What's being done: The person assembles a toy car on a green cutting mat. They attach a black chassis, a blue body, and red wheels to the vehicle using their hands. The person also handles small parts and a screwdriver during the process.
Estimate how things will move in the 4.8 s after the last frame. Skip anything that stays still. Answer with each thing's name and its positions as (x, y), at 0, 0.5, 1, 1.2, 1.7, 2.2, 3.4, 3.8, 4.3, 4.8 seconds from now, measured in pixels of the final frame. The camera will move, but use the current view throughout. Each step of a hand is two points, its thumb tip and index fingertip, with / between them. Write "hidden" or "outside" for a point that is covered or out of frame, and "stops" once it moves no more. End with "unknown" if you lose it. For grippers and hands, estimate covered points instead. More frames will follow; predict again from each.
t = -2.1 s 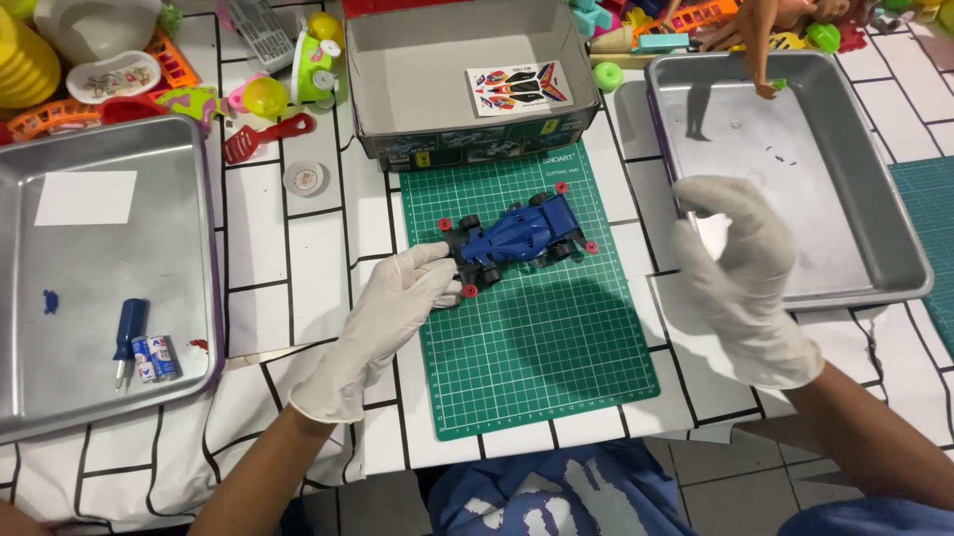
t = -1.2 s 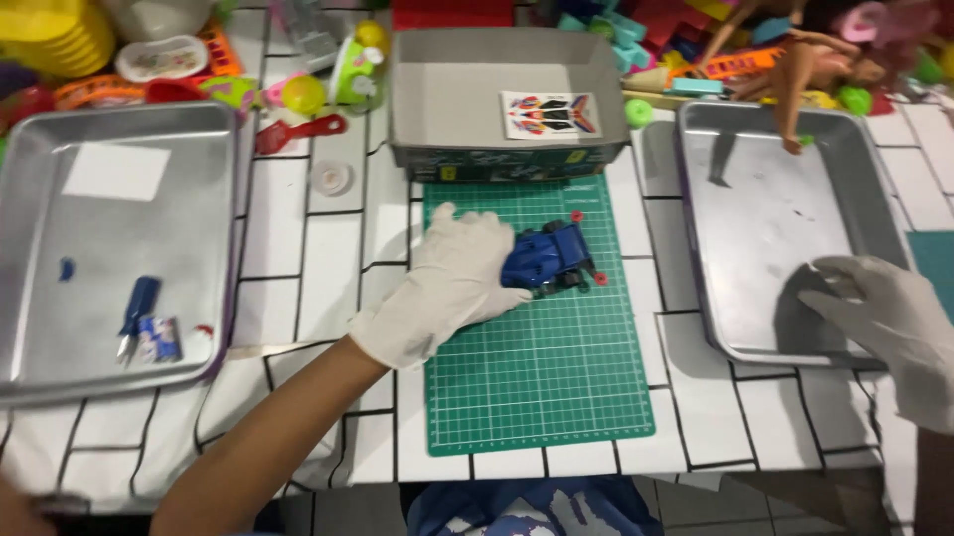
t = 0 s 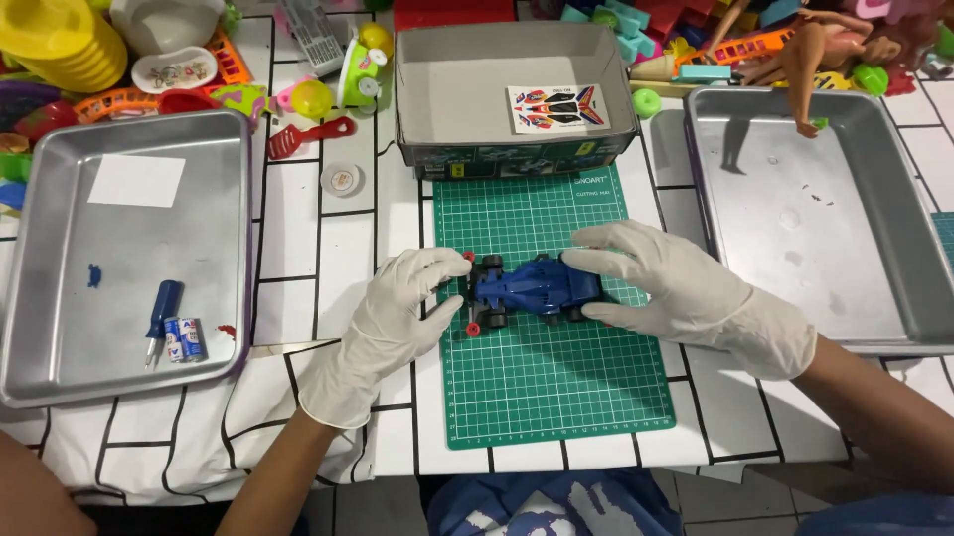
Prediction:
blue toy car with red rollers: (535, 289) (537, 284) (543, 288) (543, 288) (543, 288) (543, 288) (540, 294) (534, 307) stops
small black screw: hidden hidden hidden hidden hidden hidden (616, 257) (605, 276) (591, 280) (592, 284)
left hand: (463, 295)/(471, 271) (463, 290)/(477, 272) (469, 268)/(459, 211) (449, 256)/(447, 217) (435, 255)/(443, 226) (423, 247)/(440, 224) (544, 343)/(540, 264) (555, 382)/(551, 261) (544, 366)/(548, 272) (541, 366)/(552, 271)
right hand: (585, 302)/(557, 253) (585, 298)/(561, 251) (839, 212)/(840, 188) (847, 199)/(840, 187) (830, 169)/(815, 166) (840, 203)/(832, 219) (624, 260)/(616, 245) (612, 276)/(609, 269) (596, 277)/(594, 275) (597, 283)/(593, 275)

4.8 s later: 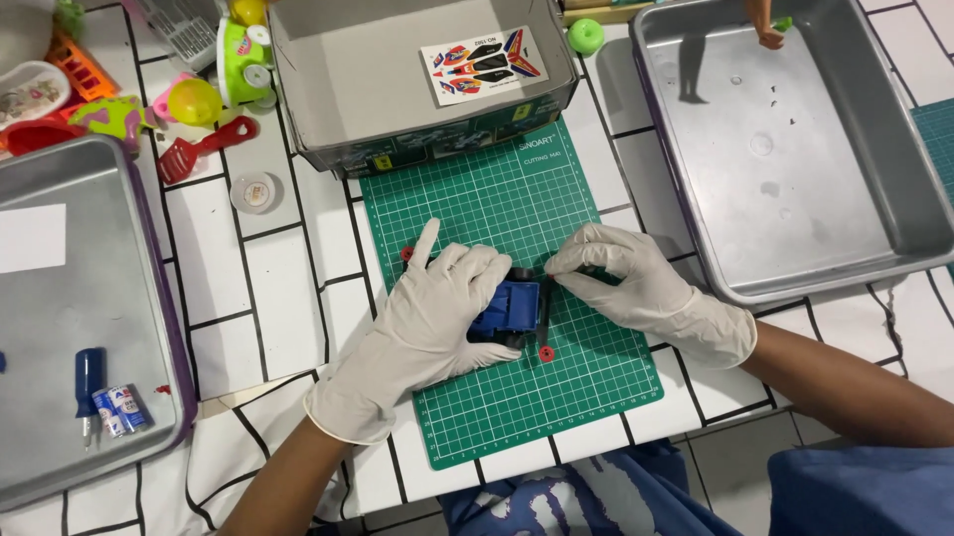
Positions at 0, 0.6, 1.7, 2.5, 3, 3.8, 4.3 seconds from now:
right hand: (554, 271)/(548, 265) (554, 265)/(549, 263) (548, 268)/(546, 266) (551, 272)/(552, 272) (550, 275)/(548, 266) (556, 270)/(553, 273) (570, 253)/(563, 254)

